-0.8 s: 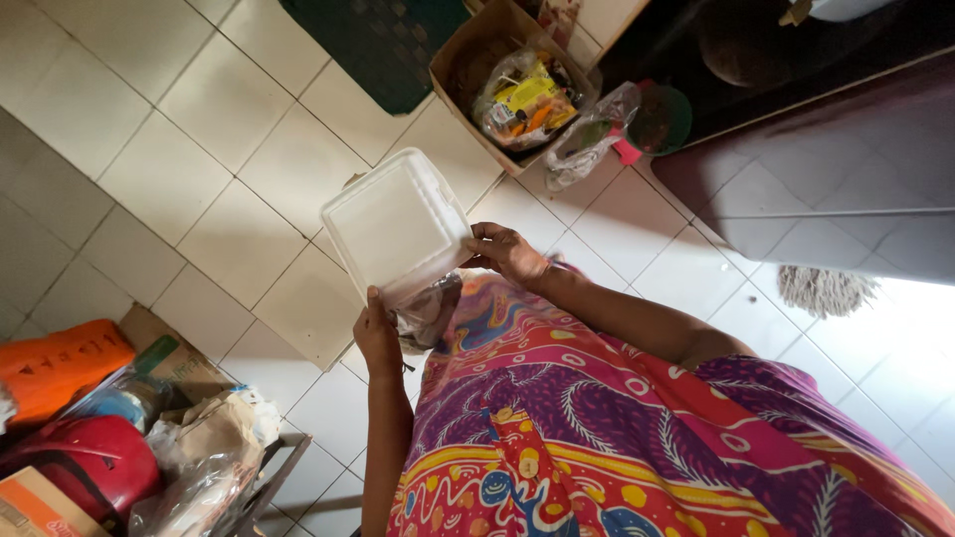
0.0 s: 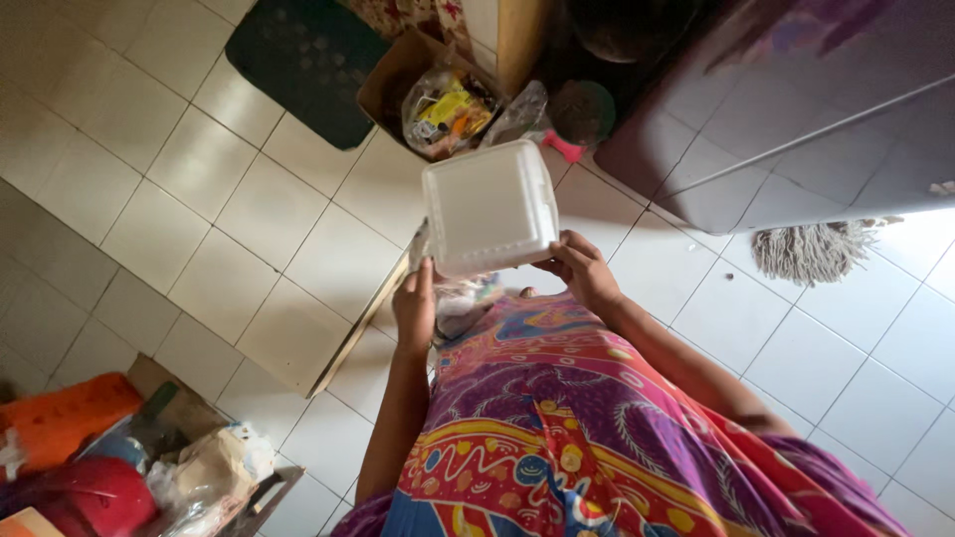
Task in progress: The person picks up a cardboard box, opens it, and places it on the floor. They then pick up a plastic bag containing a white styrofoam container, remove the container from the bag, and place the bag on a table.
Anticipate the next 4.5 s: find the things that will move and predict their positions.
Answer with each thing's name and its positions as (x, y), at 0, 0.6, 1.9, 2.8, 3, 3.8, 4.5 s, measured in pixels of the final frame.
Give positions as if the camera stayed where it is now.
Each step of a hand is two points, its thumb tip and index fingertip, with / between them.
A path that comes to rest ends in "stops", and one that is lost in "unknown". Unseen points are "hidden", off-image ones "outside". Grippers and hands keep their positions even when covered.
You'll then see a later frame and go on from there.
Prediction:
white styrofoam container: (489, 207) (619, 198) (673, 342) outside outside outside outside
clear plastic bag of trash: (460, 303) (531, 264) (542, 286) outside outside outside outside
left hand: (424, 263)/(438, 277) (525, 247)/(517, 260) (566, 306)/(561, 298) outside outside outside outside
right hand: (558, 243)/(552, 247) (660, 272)/(664, 279) (663, 430)/(665, 427) outside outside outside outside

